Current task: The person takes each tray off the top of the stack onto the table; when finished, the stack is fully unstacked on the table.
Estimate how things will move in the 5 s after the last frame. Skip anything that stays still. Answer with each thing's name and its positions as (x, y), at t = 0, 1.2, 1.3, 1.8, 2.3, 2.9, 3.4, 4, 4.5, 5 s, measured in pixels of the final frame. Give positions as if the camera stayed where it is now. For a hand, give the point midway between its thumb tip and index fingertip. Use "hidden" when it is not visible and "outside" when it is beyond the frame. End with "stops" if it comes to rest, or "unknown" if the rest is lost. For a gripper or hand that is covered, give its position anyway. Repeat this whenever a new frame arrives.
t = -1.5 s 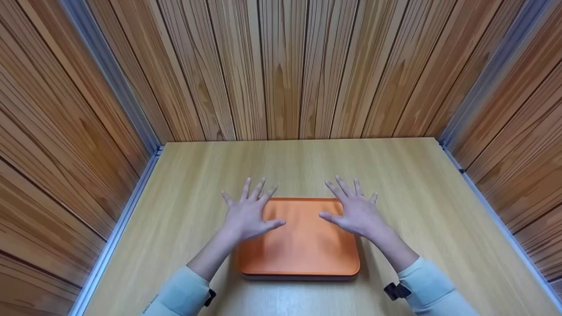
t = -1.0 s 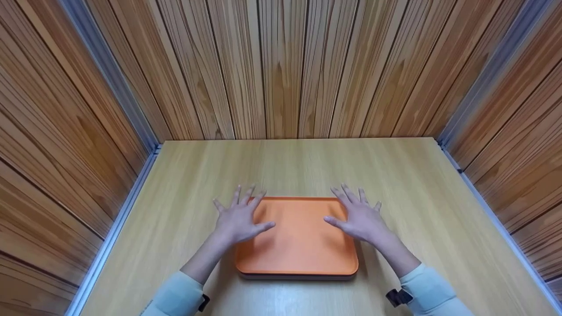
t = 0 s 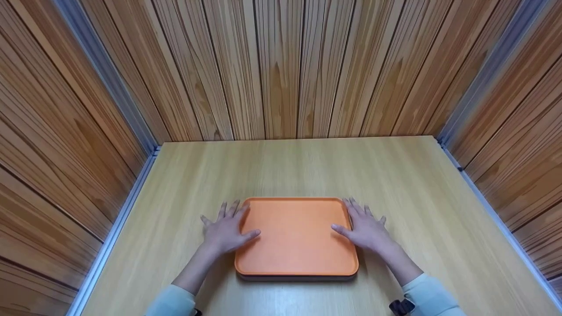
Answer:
orange tray: (297, 235) (297, 235) (297, 235) (297, 235) (295, 235) (296, 235) (291, 234) (284, 233) (279, 232) (279, 233)
left hand: (259, 218) (250, 219) (249, 219) (246, 220) (248, 223) (248, 225) (244, 222) (236, 220) (231, 221) (228, 230)

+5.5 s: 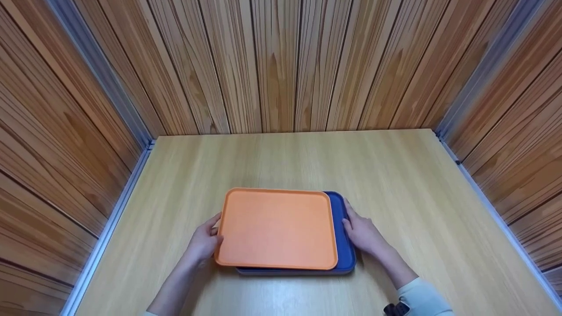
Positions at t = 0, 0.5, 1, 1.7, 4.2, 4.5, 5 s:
orange tray: (278, 227) (270, 224) (262, 219) (229, 207) hidden (187, 211) (187, 212)
left hand: (224, 227) (219, 221) (210, 215) (181, 208) unknown

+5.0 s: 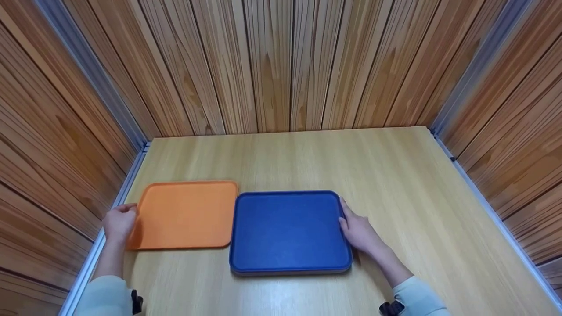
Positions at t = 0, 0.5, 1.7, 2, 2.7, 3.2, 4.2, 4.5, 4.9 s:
left hand: (140, 207) (163, 203) (226, 213) (236, 216) (243, 218) stops
right hand: (345, 208) (345, 208) (346, 208) (346, 208) (345, 211) (345, 220) (349, 218) stops

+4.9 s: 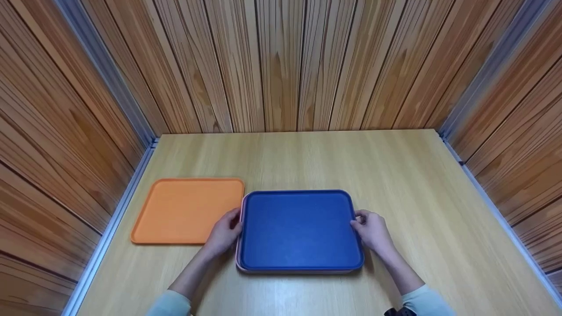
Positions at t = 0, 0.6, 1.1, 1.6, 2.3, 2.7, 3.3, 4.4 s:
dark blue tray: (300, 228) (303, 228) (308, 228) (311, 225) (307, 202) (304, 192) (302, 176) (295, 170)
right hand: (357, 219) (359, 222) (364, 220) (366, 215) (363, 197) (359, 188) (353, 176) (344, 167)

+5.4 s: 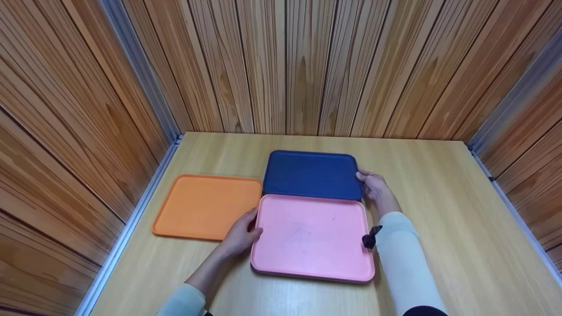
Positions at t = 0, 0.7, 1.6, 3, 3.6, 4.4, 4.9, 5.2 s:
right hand: (361, 173) (360, 172) (360, 174) (368, 188) (367, 202) (369, 218) (370, 230) (369, 234)

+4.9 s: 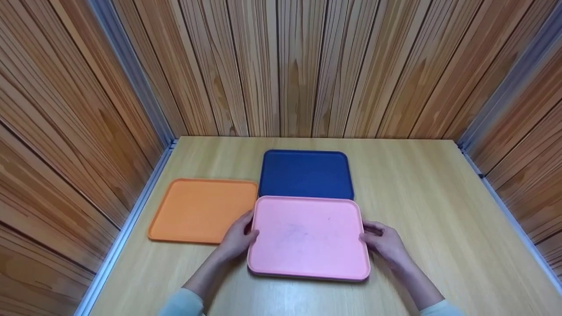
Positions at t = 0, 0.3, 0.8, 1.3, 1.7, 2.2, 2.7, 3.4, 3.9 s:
pink tray: (308, 236) (308, 236) (308, 236) (310, 236) (311, 236) (315, 235) (320, 235) (322, 235) (327, 234)
right hand: (365, 229) (364, 233) (366, 233) (367, 232) (368, 232) (373, 230) (376, 228) (379, 234) (384, 230)

